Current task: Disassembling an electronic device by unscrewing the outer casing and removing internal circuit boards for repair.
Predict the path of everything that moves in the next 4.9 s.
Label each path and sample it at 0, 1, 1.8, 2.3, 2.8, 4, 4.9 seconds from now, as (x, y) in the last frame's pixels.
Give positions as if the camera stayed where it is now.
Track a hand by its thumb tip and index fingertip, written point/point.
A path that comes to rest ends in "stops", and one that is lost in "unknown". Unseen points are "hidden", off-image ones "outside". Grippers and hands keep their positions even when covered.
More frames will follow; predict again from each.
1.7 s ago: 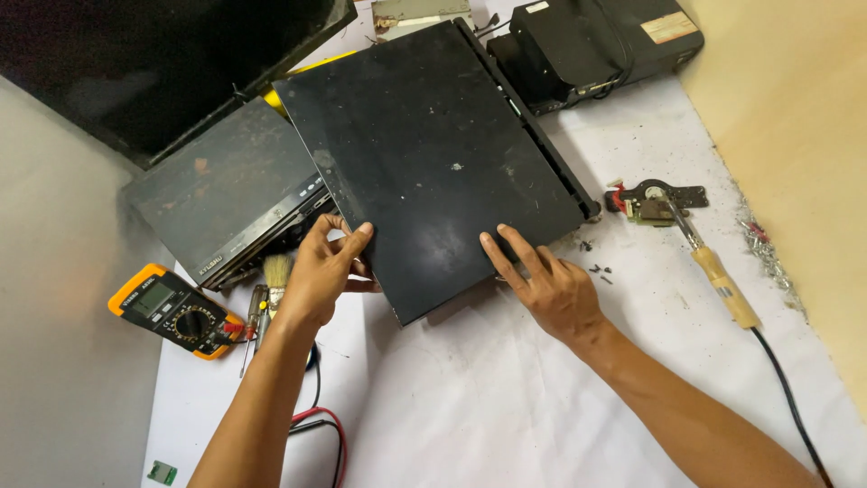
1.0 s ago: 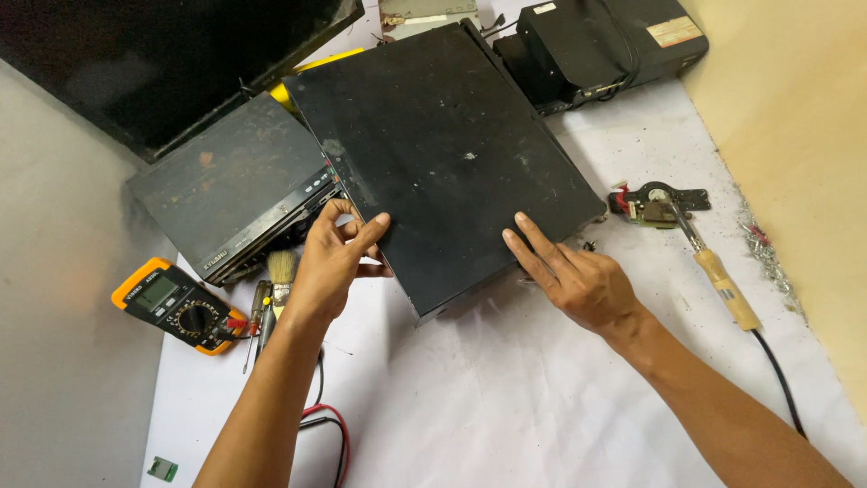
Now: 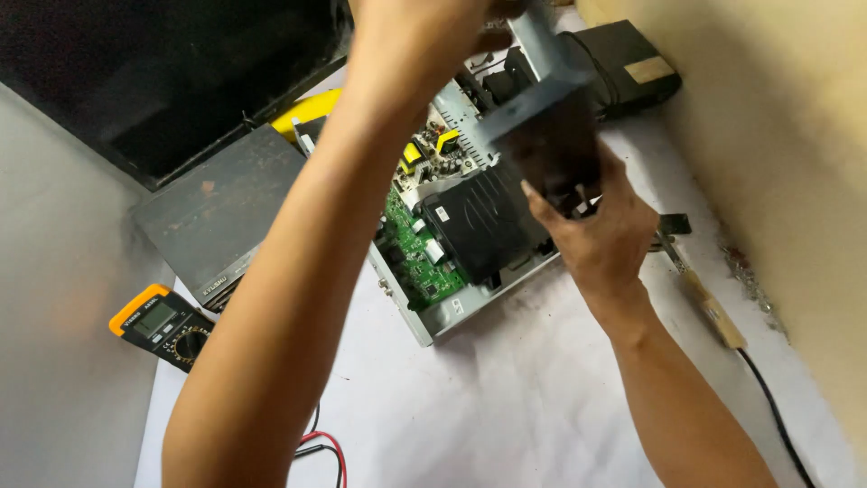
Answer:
black metal top cover with grey underside: (545, 102) (599, 75) (605, 109) stops
DVD player chassis with circuit boards: (440, 210) (440, 210) (440, 201) (400, 257) (439, 313) (482, 284) (507, 283)
black-handled screwdriver: (583, 203) (596, 163) (619, 299) (544, 331) (602, 313) (595, 303) hidden
left hand: (467, 26)/(435, 36) (358, 241)/(346, 247) (382, 238)/(372, 231) (391, 332)/(330, 327) (494, 399)/(440, 367) (472, 377)/(459, 382) (429, 376)/(428, 391)
right hand: (524, 187)/(592, 143) (639, 95)/(616, 120) (591, 292)/(588, 274) (525, 333)/(530, 284) (575, 333)/(575, 285) (581, 323)/(587, 269) (558, 295)/(554, 286)

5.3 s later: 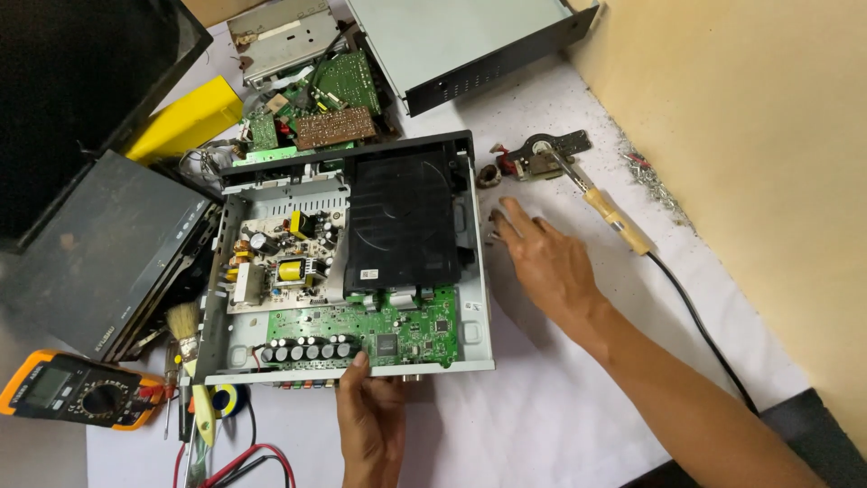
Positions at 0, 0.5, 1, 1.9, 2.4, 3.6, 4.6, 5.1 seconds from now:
DVD player chassis with circuit boards: (349, 264) (347, 278) (336, 290) (340, 299) (341, 314) (345, 320) (345, 321) (290, 265)
black-handled screwdriver: hidden hidden (506, 241) (516, 254) (508, 267) (498, 267) (492, 274) (449, 260)
left hand: (360, 359)/(353, 369) (359, 376)/(357, 389) (344, 384)/(338, 408) (323, 417)/(301, 407) (342, 411)/(321, 403) (327, 408)/(325, 396) (346, 382)/(394, 386) (335, 294)/(313, 213)
right hand: (537, 242)/(503, 222) (503, 245)/(490, 236) (490, 244)/(493, 225) (506, 252)/(491, 237) (498, 264)/(484, 252) (485, 270)/(478, 253) (477, 288)/(465, 237) (422, 255)/(444, 237)

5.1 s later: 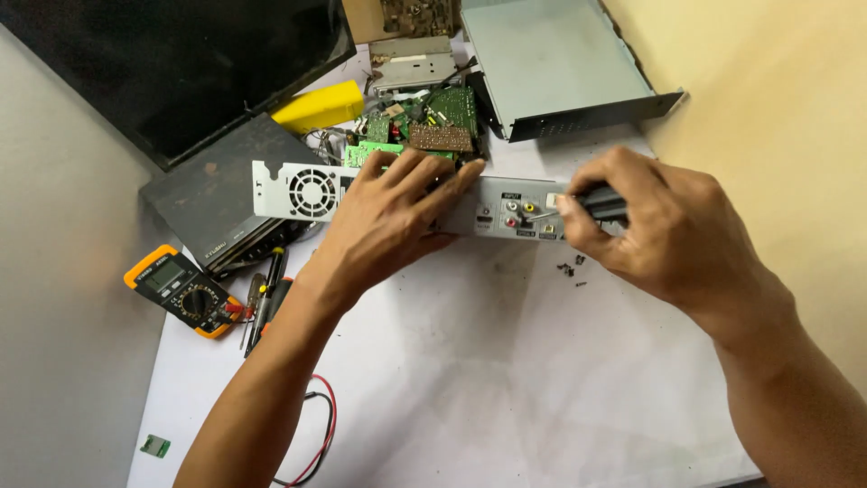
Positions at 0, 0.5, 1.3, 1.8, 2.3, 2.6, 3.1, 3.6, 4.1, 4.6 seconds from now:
DVD player chassis with circuit boards: (433, 203) (434, 155) (436, 150) (435, 151) stops
black-handled screwdriver: (585, 206) (561, 133) (555, 130) (559, 126) (546, 134) (533, 133) hidden hidden hidden hidden
left hand: (450, 242)/(477, 161) (467, 193)/(480, 109) (464, 188)/(477, 104) (463, 185)/(478, 103) (464, 186)/(477, 103) (464, 185)/(476, 105) (466, 181)/(477, 99) stops
right hand: (566, 199)/(585, 189) (544, 117)/(567, 119) (541, 113)/(562, 121) (555, 104)/(570, 112) (534, 118)/(573, 124) (503, 141)/(550, 128) (520, 139)/(550, 123) (530, 129)/(535, 123) (541, 122)/(543, 129) (558, 118)/(540, 140)

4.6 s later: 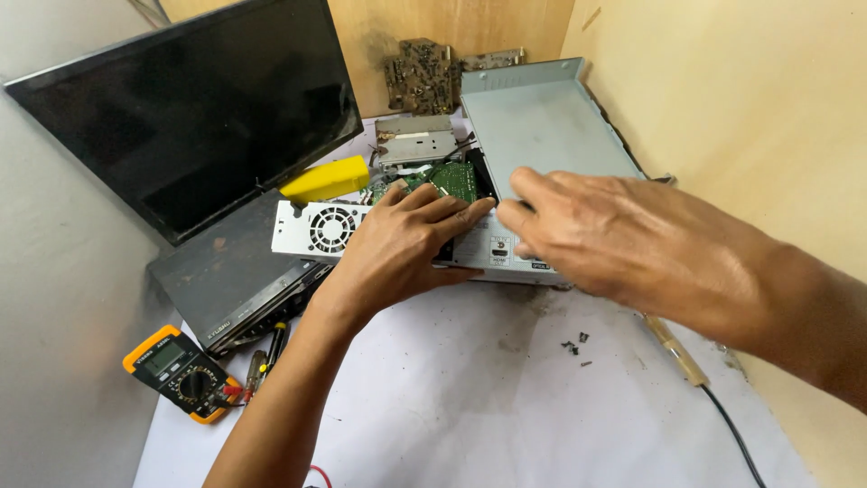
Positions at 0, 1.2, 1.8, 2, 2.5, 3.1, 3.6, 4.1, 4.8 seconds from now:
black-handled screwdriver: hidden (538, 205) hidden hidden hidden (545, 225) (559, 210) (550, 217) (545, 214)
left hand: (482, 272)/(487, 199) (486, 262)/(493, 191) (484, 260)/(492, 188) (485, 260)/(493, 188) (483, 258)/(493, 187) (483, 257)/(492, 186) (486, 256)/(496, 185) (487, 249)/(496, 180) (488, 249)/(497, 180)
right hand: (572, 228)/(555, 247) (601, 207)/(578, 232) (577, 203)/(566, 224) (531, 236)/(587, 207) (562, 221)/(586, 222) (542, 220)/(567, 205) (553, 234)/(578, 210) (562, 215)/(617, 205) (551, 198)/(611, 204)

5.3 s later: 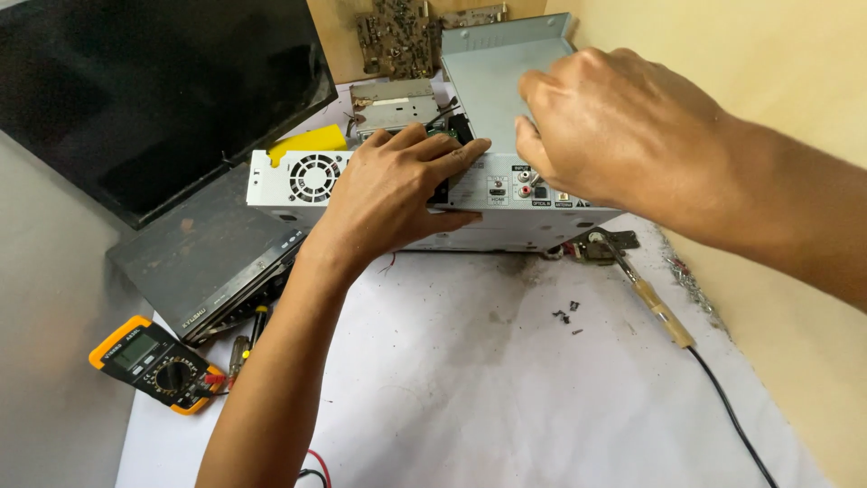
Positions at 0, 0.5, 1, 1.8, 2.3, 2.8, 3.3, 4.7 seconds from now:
black-handled screwdriver: (538, 175) hidden hidden hidden hidden (558, 81) hidden (529, 105)
left hand: (477, 217)/(484, 140) (448, 212)/(514, 172) (532, 154)/(522, 160) (536, 151)/(534, 151) (534, 156)/(528, 144) (537, 151)/(530, 142) (531, 140)/(519, 152) (523, 143)/(523, 153)
right hand: (526, 117)/(570, 123) (483, 146)/(528, 115) (512, 13)/(534, 99) (541, 69)/(579, 134) (521, 25)/(561, 112) (546, 21)/(554, 110) (481, 50)/(521, 122) (491, 88)/(535, 91)

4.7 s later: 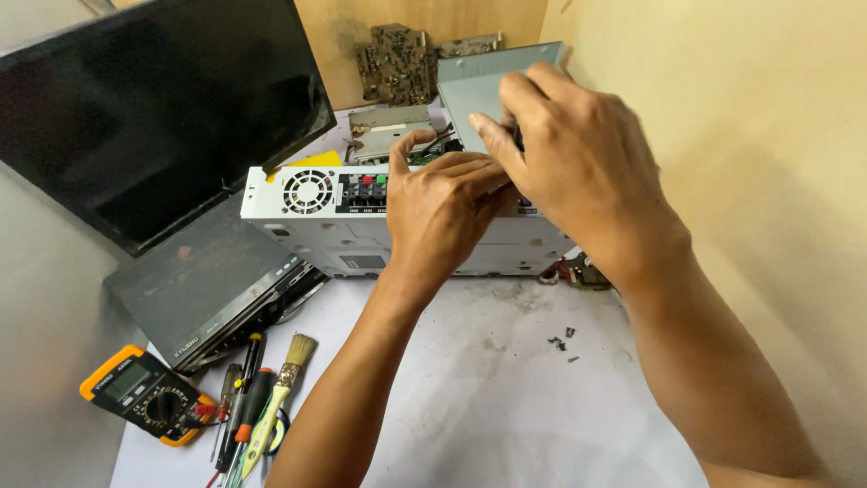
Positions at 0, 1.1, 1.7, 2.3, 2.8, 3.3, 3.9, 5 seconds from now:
black-handled screwdriver: (516, 138) (528, 165) (523, 175) (517, 183) (523, 156) (529, 156) (567, 128) hidden
left hand: (513, 173)/(513, 184) (533, 179)/(519, 173) (521, 181)/(514, 177) (518, 184)/(513, 182) (520, 194)/(511, 182) (512, 202)/(520, 173) (515, 196)/(525, 177) (503, 198)/(506, 170)
right hand: (479, 123)/(522, 125) (528, 190)/(541, 177) (522, 182)/(541, 183) (524, 162)/(561, 148) (583, 177)/(529, 186) (505, 179)/(558, 150) (552, 161)/(537, 116) (535, 195)/(534, 183)

